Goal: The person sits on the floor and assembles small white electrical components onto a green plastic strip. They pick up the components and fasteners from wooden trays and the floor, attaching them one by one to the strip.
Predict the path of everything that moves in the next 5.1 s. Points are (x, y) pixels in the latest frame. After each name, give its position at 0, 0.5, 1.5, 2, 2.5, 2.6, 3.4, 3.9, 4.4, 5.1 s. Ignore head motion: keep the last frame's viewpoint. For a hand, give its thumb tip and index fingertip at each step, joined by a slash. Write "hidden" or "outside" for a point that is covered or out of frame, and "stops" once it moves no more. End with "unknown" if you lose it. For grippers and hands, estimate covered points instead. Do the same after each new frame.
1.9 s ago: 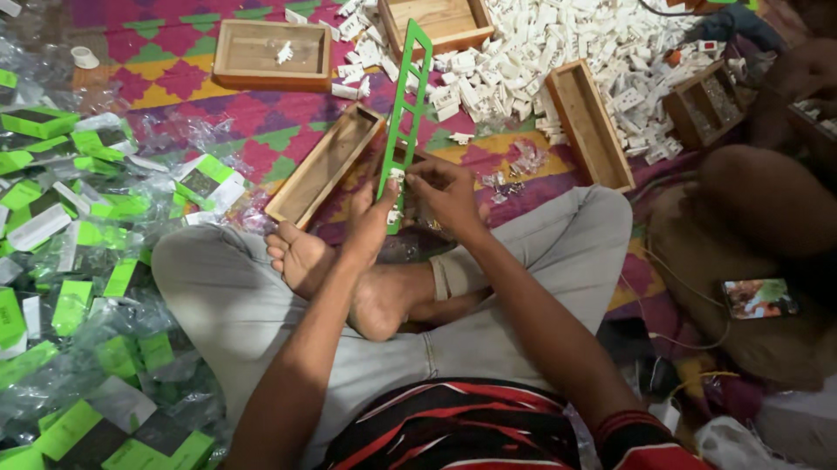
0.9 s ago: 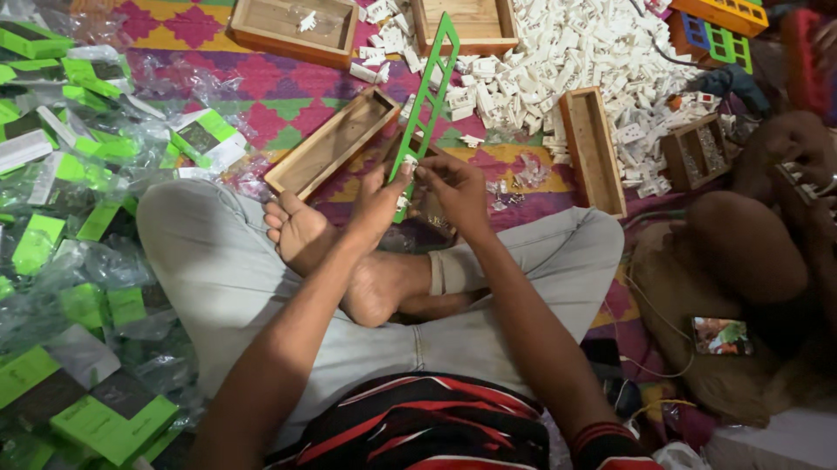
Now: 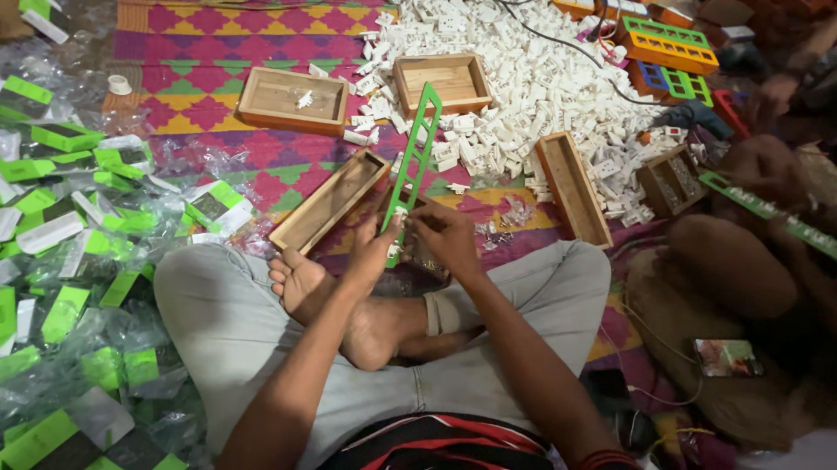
green plastic strip with cutouts: (412, 172) (406, 173) (390, 175) (393, 181) (393, 182) (391, 185) (400, 175) (404, 181) (397, 195) (389, 174)
left hand: (399, 218)/(405, 221) (393, 217)/(399, 214) (377, 213)/(382, 206) (380, 216)/(384, 216) (381, 225)/(383, 225) (376, 229)/(379, 228) (385, 224)/(384, 218) (387, 226)/(383, 216) (389, 223)/(382, 210) (373, 223)/(377, 223)
right hand: (412, 223)/(413, 215) (409, 219)/(411, 209) (399, 228)/(403, 219) (396, 217)/(401, 219) (399, 222)/(402, 218) (397, 225)/(403, 221) (390, 222)/(389, 226) (390, 223)/(384, 226) (387, 221)/(380, 225) (393, 236)/(389, 228)

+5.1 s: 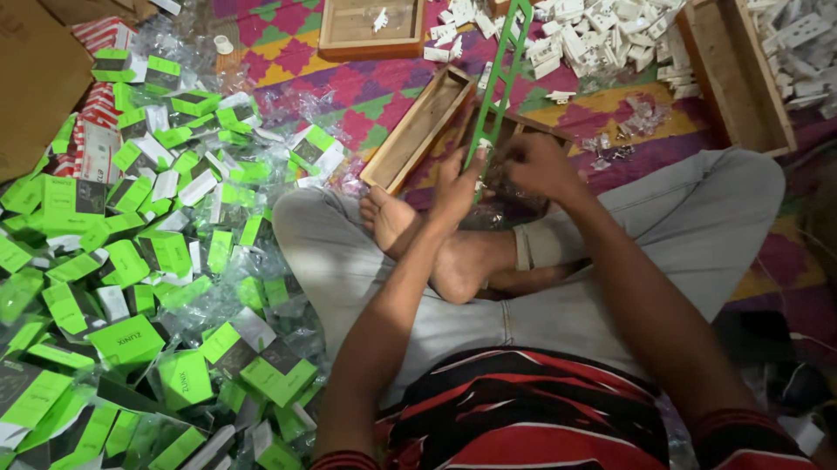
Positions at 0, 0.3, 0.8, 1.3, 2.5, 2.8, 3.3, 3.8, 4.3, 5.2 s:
green plastic strip with cutouts: (498, 94) (491, 103) (496, 101) (492, 102) (506, 102) (539, 117) (541, 124) (535, 99) (533, 95) (514, 98)
left hand: (481, 153)/(487, 152) (479, 154)/(487, 155) (480, 152)/(488, 157) (475, 149)/(485, 150) (481, 155)/(489, 157) (487, 175)/(475, 131) (489, 172)/(479, 123) (484, 163)/(473, 117) (484, 153)/(473, 105) (481, 165)/(449, 109)
right hand: (506, 165)/(502, 156) (512, 171)/(505, 160) (499, 163)/(502, 154) (493, 181)/(506, 164) (504, 180)/(494, 178) (528, 191)/(515, 194) (614, 114)/(608, 113) (643, 70)/(633, 73) (612, 100)/(606, 108) (639, 123)/(644, 116)

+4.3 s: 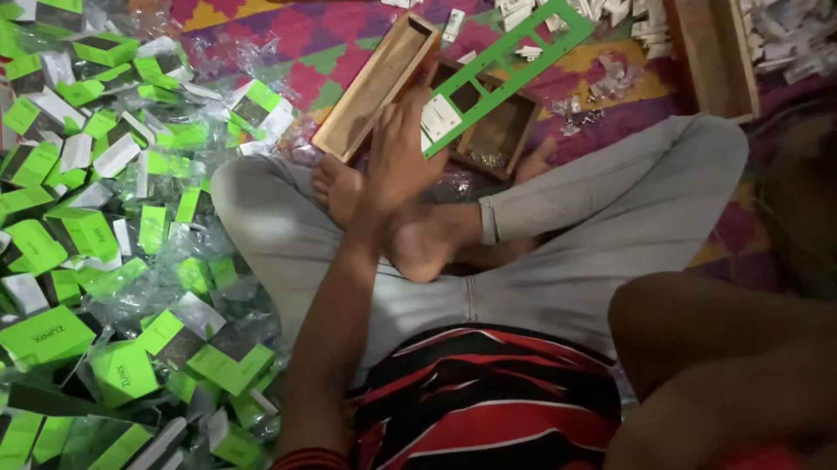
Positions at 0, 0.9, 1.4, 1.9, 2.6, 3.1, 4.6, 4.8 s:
green plastic strip with cutouts: (494, 81) (475, 84) (455, 73) (454, 77) (422, 77) (423, 78) (437, 65) (440, 71)
left hand: (444, 142)/(430, 90) (441, 155)/(405, 94) (429, 149)/(393, 94) (429, 153)/(394, 94) (419, 140)/(366, 97) (424, 135)/(375, 90) (424, 139)/(356, 78) (425, 137)/(360, 75)
right hand: (575, 88)/(568, 96) (599, 109)/(604, 102) (558, 100)/(563, 93) (560, 71)/(557, 52) (513, 42)/(513, 3) (553, 58)/(554, 31) outside outside

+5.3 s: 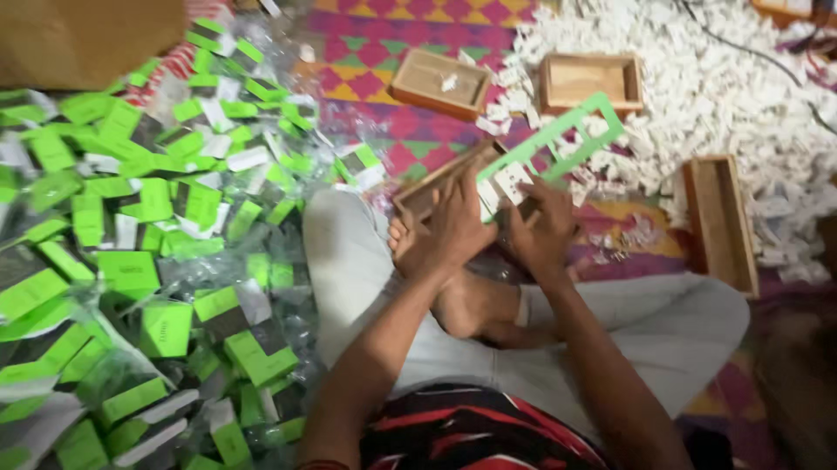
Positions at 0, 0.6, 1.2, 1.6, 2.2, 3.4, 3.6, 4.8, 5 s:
green plastic strip with cutouts: (539, 159) (549, 162) (556, 189) (533, 203) (528, 217) (528, 217) (526, 215) (499, 153) (510, 175)
white five-pin socket: (514, 180) (525, 173) (526, 201) (507, 224) (505, 229) (505, 229) (502, 227) (483, 182) (490, 196)
left hand: (501, 200)/(474, 143) (497, 208)/(480, 159) (522, 230)/(492, 182) (511, 233)/(502, 203) (504, 233)/(490, 218) (504, 232)/(485, 217) (499, 229)/(481, 208) (479, 188)/(468, 173) (486, 201)/(474, 182)
right hand: (511, 207)/(526, 191) (514, 198)/(526, 182) (581, 187)/(582, 183) (557, 197)/(555, 196) (687, 219)/(681, 221) (610, 240)/(622, 234) (596, 227)/(600, 221) (519, 214)/(520, 208) (522, 207)/(524, 201)

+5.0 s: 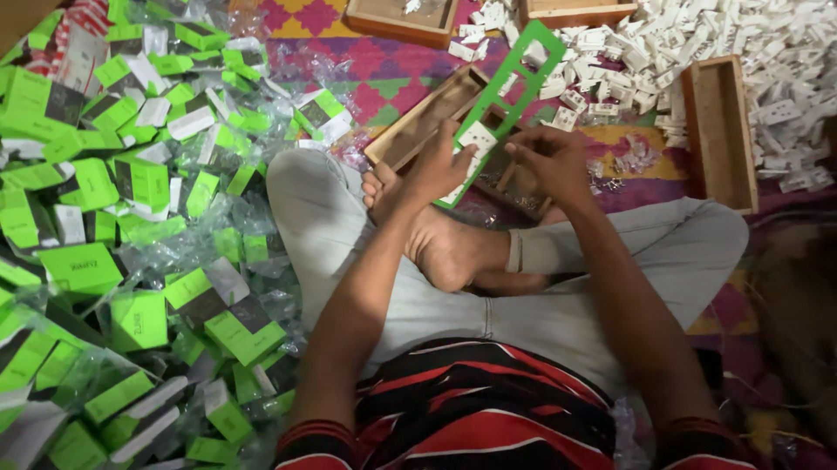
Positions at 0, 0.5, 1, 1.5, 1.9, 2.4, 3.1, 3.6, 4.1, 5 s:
green plastic strip with cutouts: (497, 115) (514, 132) (520, 143) (522, 151) (521, 155) (529, 145) (487, 120) (466, 99) (471, 119) (448, 116)
white five-pin socket: (477, 141) (487, 149) (492, 156) (491, 165) (499, 163) (493, 151) (483, 134) (466, 118) (470, 135) (451, 122)
left hand: (473, 147)/(459, 127) (484, 161)/(472, 139) (486, 167)/(482, 131) (495, 171)/(488, 151) (492, 162)/(488, 149) (499, 166)/(494, 152) (468, 129)/(462, 132) (446, 119)/(455, 115) (454, 133)/(468, 141) (427, 118)/(448, 120)
right hand: (512, 150)/(513, 142) (494, 154)/(493, 149) (500, 162)/(500, 156) (510, 161)/(510, 153) (512, 160)/(515, 152) (507, 163)/(515, 167) (534, 197)/(540, 188) (537, 202)/(542, 190) (542, 205)/(537, 193) (550, 190)/(539, 168)

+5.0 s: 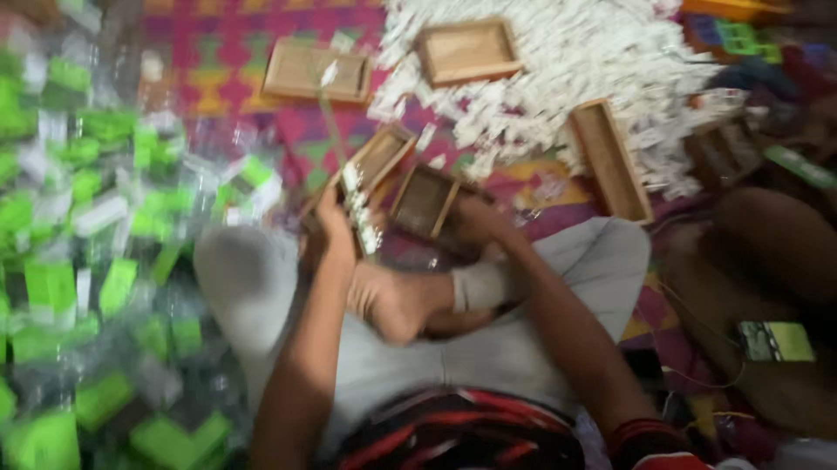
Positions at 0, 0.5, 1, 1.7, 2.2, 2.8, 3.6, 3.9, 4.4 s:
green plastic strip with cutouts: (348, 175) (375, 198) (386, 208) (347, 161) (345, 183) (357, 191) (355, 191) (360, 189) (377, 194)
white five-pin socket: (352, 180) hidden hidden (354, 185) (350, 195) (358, 204) (359, 213) (362, 212) (378, 208)
left hand: (327, 179)/(348, 178) (289, 219)/(307, 217) (271, 232)/(291, 232) (339, 190)/(354, 193) (336, 195)/(354, 201) (348, 201)/(370, 210) (345, 221)/(379, 212) (341, 221)/(377, 218) (374, 211)/(382, 206)
right hand: (454, 227)/(441, 209) (509, 180)/(512, 178) (524, 153)/(538, 145) (439, 218)/(433, 207) (420, 218)/(426, 213) (415, 209)/(424, 202) (411, 198)/(410, 189) (395, 208)/(391, 205) (406, 210)/(405, 203)

